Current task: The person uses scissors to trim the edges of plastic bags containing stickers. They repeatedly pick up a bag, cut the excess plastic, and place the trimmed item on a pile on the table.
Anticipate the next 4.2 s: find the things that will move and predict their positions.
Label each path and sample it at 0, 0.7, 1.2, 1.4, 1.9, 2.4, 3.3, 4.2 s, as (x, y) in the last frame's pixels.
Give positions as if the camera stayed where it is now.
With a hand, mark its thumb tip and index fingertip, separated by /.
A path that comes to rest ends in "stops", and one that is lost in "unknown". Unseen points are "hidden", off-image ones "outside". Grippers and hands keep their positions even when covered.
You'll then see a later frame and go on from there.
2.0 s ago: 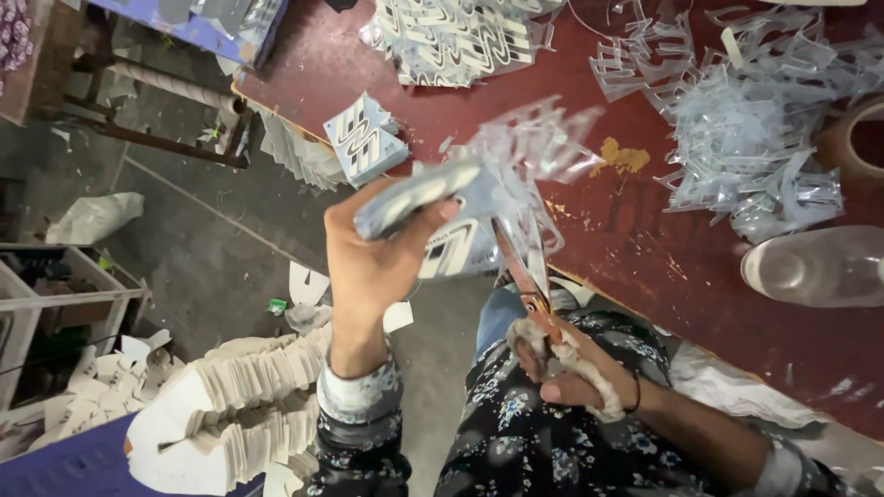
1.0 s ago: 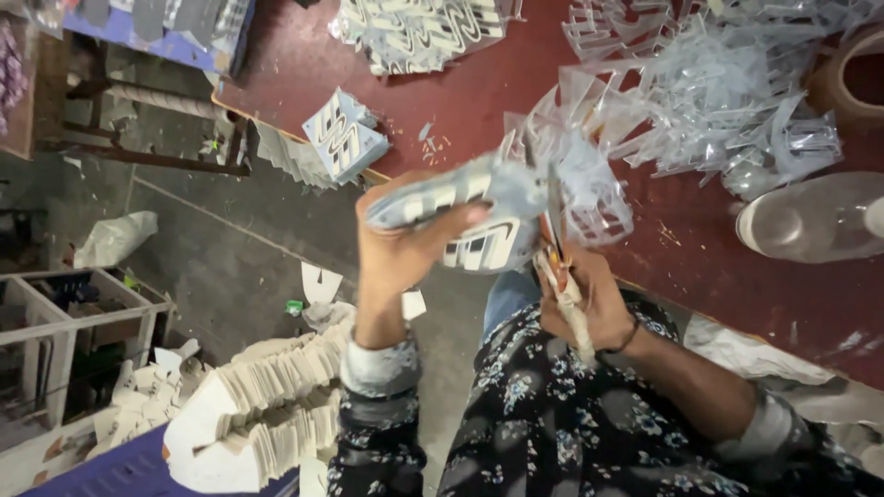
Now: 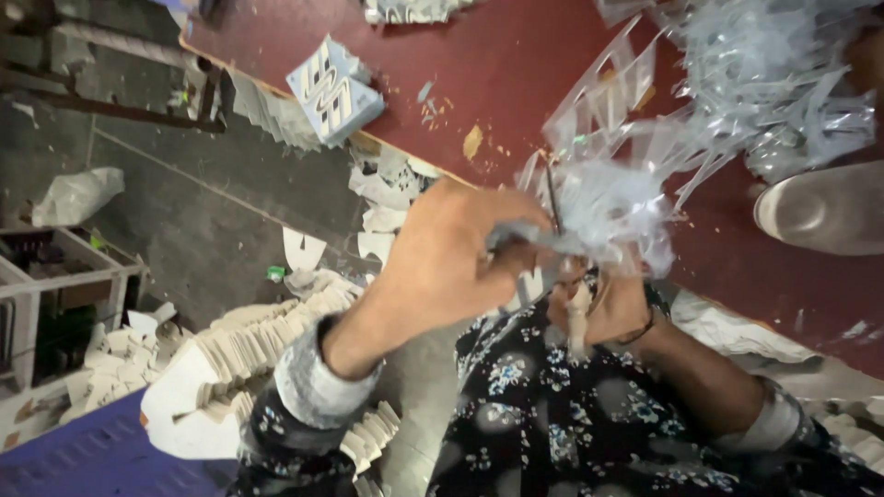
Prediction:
scissors with cloth-wrapped handles: (570, 262) (599, 269) (601, 276) (597, 281) (638, 277) (558, 292) (554, 300) (560, 246)
stack of printed plastic stickers: (528, 246) (550, 245) (559, 254) (563, 254) (464, 208) (483, 239) (497, 215) (465, 187)
bunch of clear plastic trimmings: (610, 200) (624, 204) (623, 214) (618, 208) (544, 181) (575, 141) (588, 195) (582, 146)
left hand: (521, 251)/(541, 234) (552, 261)/(563, 235) (560, 274)/(573, 246) (564, 274)/(571, 249) (492, 191)/(483, 170) (460, 231)/(480, 218) (446, 239)/(454, 229) (483, 153)/(479, 137)
right hand: (610, 237)/(577, 266) (598, 233)/(561, 248) (597, 245)/(573, 246) (598, 255)/(580, 250) (615, 339)/(598, 305) (560, 372)/(540, 289) (553, 373)/(550, 297) (552, 297)/(545, 271)

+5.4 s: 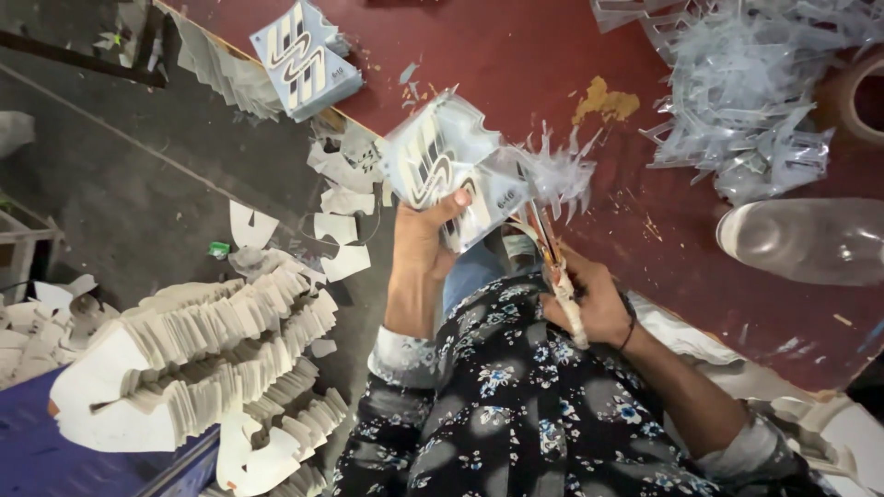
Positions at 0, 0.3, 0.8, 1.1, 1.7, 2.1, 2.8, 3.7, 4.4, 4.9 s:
scissors with cloth-wrapped handles: (552, 257) (567, 270) (560, 250) (581, 251) (556, 226) (546, 221) (557, 237) (583, 230) (590, 255) (595, 233)
stack of printed plastic stickers: (449, 168) (464, 184) (478, 157) (515, 152) (470, 149) (460, 170) (490, 135) (571, 143) (597, 179) (577, 157)
bunch of clear plastic trimmings: (555, 173) (587, 190) (637, 171) (649, 156) (581, 163) stops
left hand: (469, 197)/(452, 163) (502, 212)/(483, 174) (521, 199)/(507, 160) (566, 200)/(555, 146) (498, 170)/(480, 146) (466, 187)/(444, 183) (520, 168)/(482, 152) (574, 176)/(540, 161) (591, 196)/(577, 177) (577, 180)/(556, 156)
right hand: (542, 302)/(552, 283) (547, 330)/(543, 244) (572, 263)/(538, 254) (568, 286)/(550, 259) (551, 274)/(556, 262) (539, 270)/(546, 263) (539, 283)/(550, 281) (548, 263)/(560, 252) (553, 266)/(565, 253) (577, 260)/(577, 258)

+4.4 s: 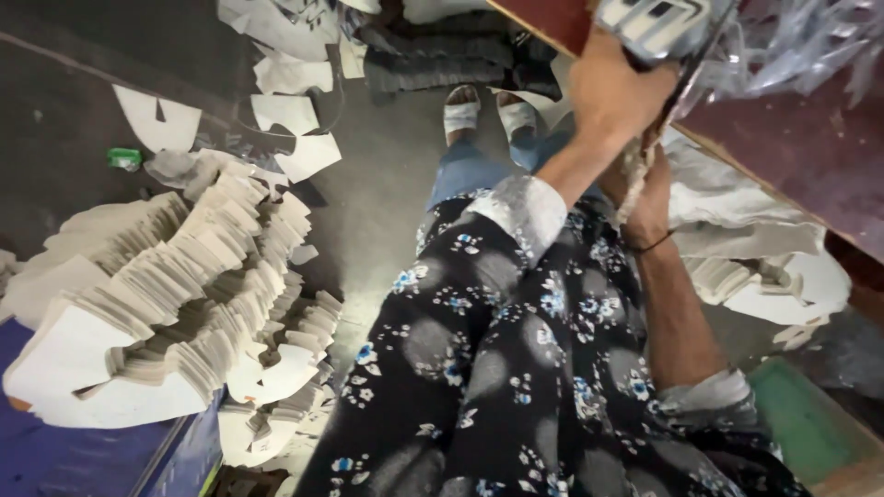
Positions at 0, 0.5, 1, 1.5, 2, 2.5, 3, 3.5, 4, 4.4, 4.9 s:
scissors with cloth-wrapped handles: (655, 135) (661, 105) outside outside outside outside outside outside outside outside outside
stack of printed plastic stickers: (660, 22) outside outside outside outside outside outside outside outside outside outside
bunch of clear plastic trimmings: (787, 48) (787, 48) outside outside hidden hidden hidden hidden hidden hidden hidden
left hand: (669, 52)/(641, 24) (657, 31)/outside (557, 16)/outside (520, 18)/(506, 2) outside outside outside outside outside outside outside
right hand: (604, 157)/(617, 136) (639, 146)/(632, 141) outside (692, 33)/(751, 7) outside outside outside outside outside outside outside

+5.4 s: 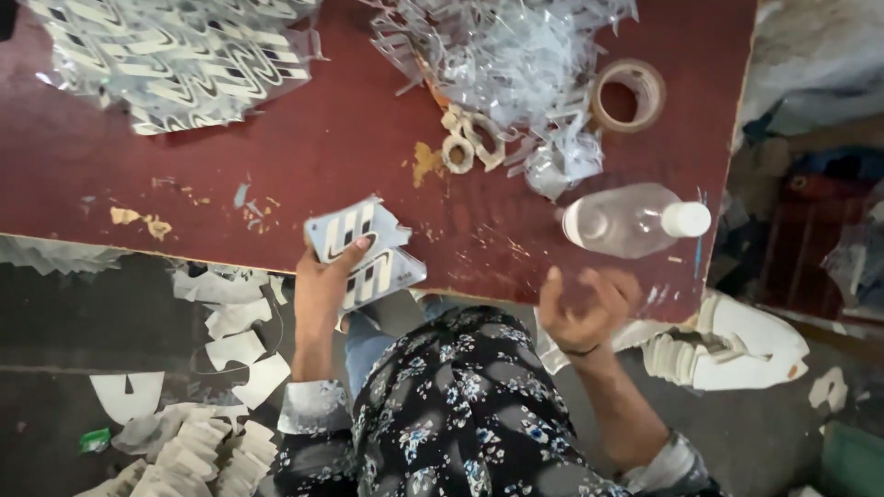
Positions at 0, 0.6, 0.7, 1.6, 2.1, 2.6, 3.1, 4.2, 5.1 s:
stack of printed plastic stickers: (363, 251) (362, 245) (364, 249) (367, 252) (357, 259) (387, 287) stops
clear plastic bottle with white cap: (633, 221) (633, 221) (633, 221) (633, 221) (633, 221) (633, 221) (604, 237) (155, 350) (422, 176)
small grey rag: hidden (508, 197) (516, 235) (411, 223) (421, 253) (604, 333) (709, 277) (386, 249) (580, 203)
left hand: (365, 243)/(351, 236) (359, 238)/(343, 234) (362, 239)/(346, 234) (339, 275)/(304, 266) (369, 267)/(343, 251) (549, 93)/(551, 79) (614, 258)/(597, 190) (245, 283)/(234, 229) (436, 199)/(390, 120)
right hand: (546, 273)/(555, 263) (513, 249)/(523, 219) (523, 259)/(532, 236) (442, 198)/(434, 184) (441, 267)/(437, 257) (603, 349)/(620, 338) (718, 295)/(733, 285) (401, 246)/(381, 222) (606, 247)/(608, 200)

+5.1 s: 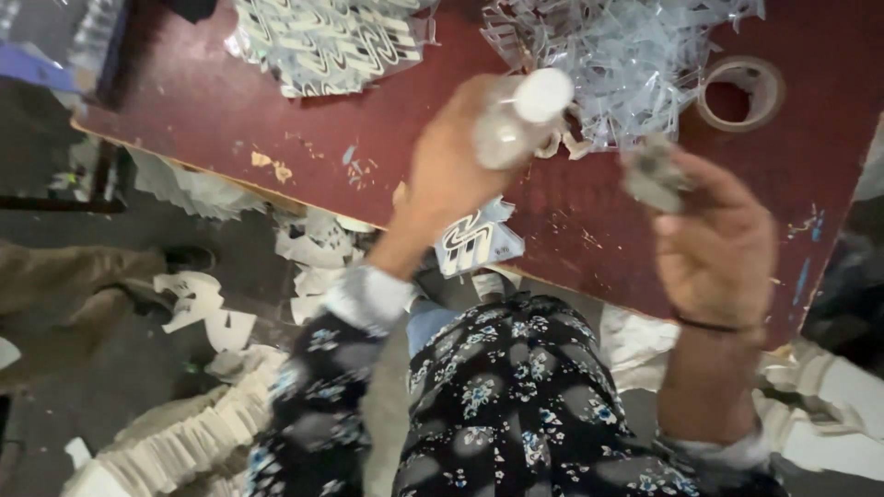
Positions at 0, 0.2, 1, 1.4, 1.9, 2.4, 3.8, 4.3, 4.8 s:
stack of printed plastic stickers: (477, 237) (477, 237) (440, 228) (438, 222) (441, 218) (453, 211) (448, 209) (457, 209) (451, 222)
clear plastic bottle with white cap: (517, 119) (605, 143) (523, 178) stops
small grey rag: (653, 175) (789, 221) (498, 243) (486, 244) hidden hidden hidden hidden (444, 271)
single printed plastic sticker: hidden hidden hidden hidden hidden hidden (442, 209) (447, 210) (433, 224)
left hand: (521, 162)/(500, 84) (626, 163)/(595, 108) (450, 243)/(415, 240) (449, 232)/(404, 243) (428, 249)/(424, 251) (432, 252)/(429, 253) (430, 248)/(423, 247) (430, 253)/(425, 254) (422, 257)/(419, 258)
right hand: (670, 221)/(679, 170) (788, 229)/(805, 220) (506, 244)/(494, 232) (483, 246)/(481, 233) (461, 267)/(436, 248) (446, 237)/(423, 219) (467, 256)/(446, 233) (447, 235)/(421, 215) (484, 294)/(451, 274)

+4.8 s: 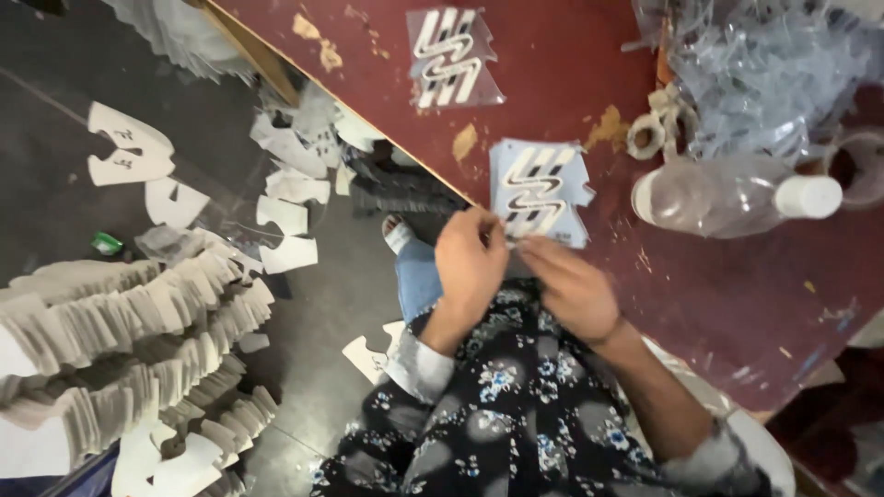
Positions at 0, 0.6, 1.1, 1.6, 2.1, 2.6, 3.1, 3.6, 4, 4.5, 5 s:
stack of printed plastic stickers: (539, 193) (539, 193) (539, 193) (539, 193) (551, 178) (553, 183) (545, 196) (545, 196) (554, 191) (549, 198) (541, 188)
small grey rag: (517, 244) (599, 253) (604, 254) (629, 257) (616, 239) (604, 221) (592, 203) (582, 194) (554, 219) (523, 247) (606, 251)
single printed plastic sticker: (539, 193) (544, 186) (464, 79) (459, 84) (451, 81) (451, 81) (451, 81) hidden hidden hidden hidden
single printed plastic sticker: hidden hidden (541, 191) (541, 191) (551, 178) (553, 183) (539, 179) (451, 94) stops
left hand: (498, 222)/(492, 221) (505, 193)/(494, 195) (444, 94)/(417, 79) (450, 137)/(439, 18) (500, 212)/(494, 212) (503, 220)/(493, 222) (493, 205)/(488, 204) (497, 224)/(486, 219) (503, 234)/(499, 228) (504, 229)/(495, 227) (492, 202)/(492, 198)
right hand: (553, 282)/(529, 252) (617, 279)/(603, 260) (623, 281)/(610, 265) (640, 284)/(632, 264) (544, 227)/(534, 200) (543, 193)/(525, 160) (613, 232)/(597, 210) (579, 226)/(569, 204) (531, 208)/(519, 182) (546, 260)/(538, 230) (621, 259)/(616, 243)

